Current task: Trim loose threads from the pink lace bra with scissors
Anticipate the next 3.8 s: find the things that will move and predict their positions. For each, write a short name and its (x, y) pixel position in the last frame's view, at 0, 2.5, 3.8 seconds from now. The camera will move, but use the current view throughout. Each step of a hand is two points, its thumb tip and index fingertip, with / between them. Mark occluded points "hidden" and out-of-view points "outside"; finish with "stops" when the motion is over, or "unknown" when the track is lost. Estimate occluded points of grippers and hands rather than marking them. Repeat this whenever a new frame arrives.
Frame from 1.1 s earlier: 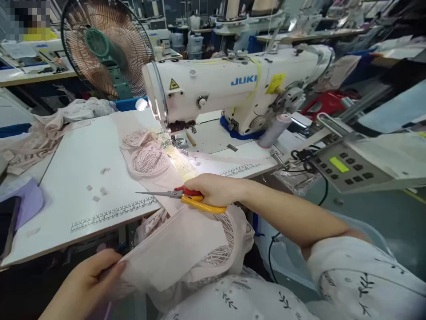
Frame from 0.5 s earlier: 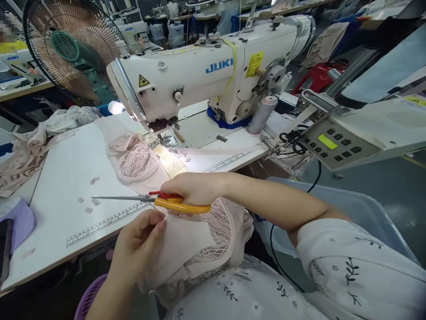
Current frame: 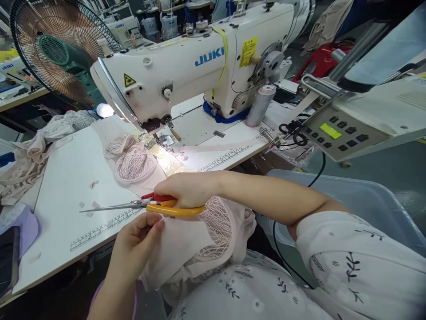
orange and red handled scissors: (148, 204) (234, 176) (213, 210)
pink lace bra: (193, 242) (188, 249) (177, 276)
left hand: (163, 219)/(161, 224) (152, 252)/(159, 255) (156, 231)/(129, 195)
right hand: (168, 212)/(172, 202) (225, 184)/(240, 185) (197, 230)/(201, 214)

